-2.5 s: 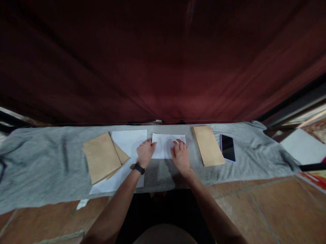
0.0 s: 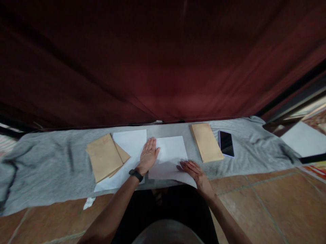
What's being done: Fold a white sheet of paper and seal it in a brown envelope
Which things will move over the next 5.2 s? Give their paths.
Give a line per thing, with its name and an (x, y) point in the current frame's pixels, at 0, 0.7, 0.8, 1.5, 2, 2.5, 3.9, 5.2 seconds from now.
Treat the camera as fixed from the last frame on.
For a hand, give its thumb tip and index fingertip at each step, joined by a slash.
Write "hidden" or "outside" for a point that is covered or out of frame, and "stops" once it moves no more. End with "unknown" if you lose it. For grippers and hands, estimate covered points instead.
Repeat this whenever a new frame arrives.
white sheet of paper: (169, 160) (172, 167) (172, 167) (170, 161) (169, 161) (170, 159) (170, 160) (169, 151)
left hand: (159, 148)/(156, 140) (157, 142)/(157, 138) (155, 140)/(156, 140) (167, 148)/(166, 139) (164, 148)/(161, 139) (166, 155)/(165, 145) (150, 184)/(161, 179) (154, 156)/(152, 159)
right hand: (189, 178)/(181, 167) (189, 176)/(182, 170) (190, 175)/(182, 169) (186, 155)/(182, 146) (173, 146)/(177, 138) (172, 165)/(173, 153) (193, 180)/(187, 176) (187, 151)/(187, 153)

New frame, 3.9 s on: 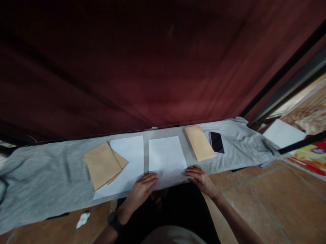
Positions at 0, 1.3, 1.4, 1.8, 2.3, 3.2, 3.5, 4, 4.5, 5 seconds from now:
white sheet of paper: (167, 161) (166, 154) (166, 153) (165, 151) stops
left hand: (149, 187)/(159, 181) (151, 160)/(150, 163) (151, 158)/(150, 161) (151, 153)/(149, 155) (151, 150)/(148, 153) (150, 149)/(148, 152) (150, 149)/(147, 151) (167, 153)/(163, 145) (160, 154)/(160, 145) (163, 153)/(159, 145)
right hand: (189, 178)/(184, 175) (183, 153)/(182, 154) (182, 151)/(182, 153) (180, 147)/(181, 148) (179, 144)/(180, 144) (168, 153)/(168, 145) (168, 154)/(169, 145) (170, 153)/(169, 146) (161, 149)/(162, 143) (173, 146)/(176, 139)

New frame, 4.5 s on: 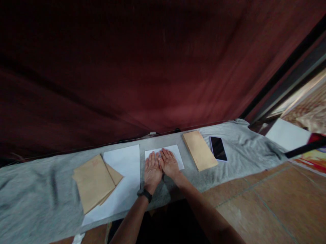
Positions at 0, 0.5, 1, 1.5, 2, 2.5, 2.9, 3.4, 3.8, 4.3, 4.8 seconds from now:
left hand: (158, 164)/(157, 155) (161, 163)/(156, 154) (168, 158)/(163, 150) (158, 162)/(152, 153) (157, 162)/(153, 153) (158, 161)/(152, 154) (166, 160)/(163, 151) (160, 163)/(159, 154) stops
right hand: (159, 159)/(160, 153) (171, 155)/(174, 147) (172, 155)/(174, 147) (167, 156)/(170, 148) (165, 159)/(167, 150) (173, 157)/(176, 148) (173, 157)/(176, 149) (162, 159)/(162, 152) (169, 157)/(171, 148) (173, 158)/(176, 148) (166, 161)/(165, 153)

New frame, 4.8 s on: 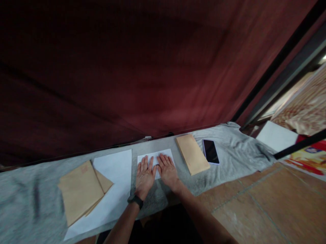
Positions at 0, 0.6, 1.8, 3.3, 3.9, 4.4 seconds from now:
white sheet of paper: (156, 165) (156, 165) (156, 166) (159, 156) (159, 169) (159, 169)
left hand: (155, 168)/(152, 158) (152, 167)/(145, 159) (151, 170)/(148, 161) (150, 167)/(150, 165) (147, 172)/(142, 161) (144, 173)/(139, 161)
right hand: (158, 166)/(158, 158) (162, 165)/(165, 155) (163, 162)/(165, 153) (172, 157)/(167, 151) (175, 170)/(173, 161) (160, 171)/(160, 161)

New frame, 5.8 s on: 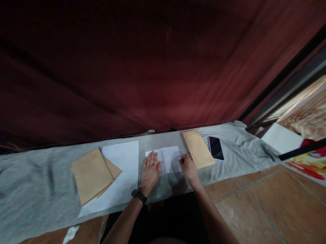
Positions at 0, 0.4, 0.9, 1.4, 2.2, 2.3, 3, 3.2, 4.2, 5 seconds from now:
left hand: (160, 164)/(157, 154) (159, 164)/(157, 154) (168, 166)/(168, 154) (165, 164)/(166, 153) (160, 164)/(157, 154) (167, 166)/(165, 155) (162, 170)/(160, 159) (163, 170)/(160, 158) (173, 169)/(170, 157) (160, 160)/(157, 151)
right hand: (182, 161)/(182, 159) (183, 161)/(183, 162) (173, 162)/(172, 155) (167, 160)/(167, 152) (173, 160)/(178, 150) (173, 160)/(178, 150) (166, 165)/(165, 156) (168, 165)/(169, 155) (175, 165)/(177, 154) (172, 162)/(175, 153)

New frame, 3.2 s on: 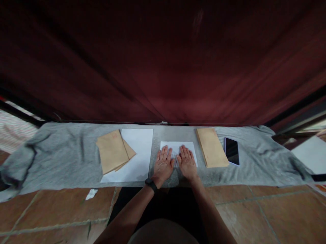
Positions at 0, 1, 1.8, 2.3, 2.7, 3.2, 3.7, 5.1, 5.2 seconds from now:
left hand: (172, 160)/(171, 149) (182, 161)/(181, 150) (170, 151)/(169, 142) (171, 151)/(171, 142) (174, 158)/(173, 147) (173, 168)/(173, 155) (171, 177)/(174, 163) (170, 159)/(165, 147) (170, 159)/(165, 147)
right hand: (178, 157)/(180, 148) (184, 158)/(189, 149) (183, 155)/(186, 147) (182, 152)/(187, 144) (183, 152)/(188, 144) (187, 157)/(194, 150) (179, 173)/(182, 161) (179, 154)/(180, 146) (177, 154)/(179, 146)

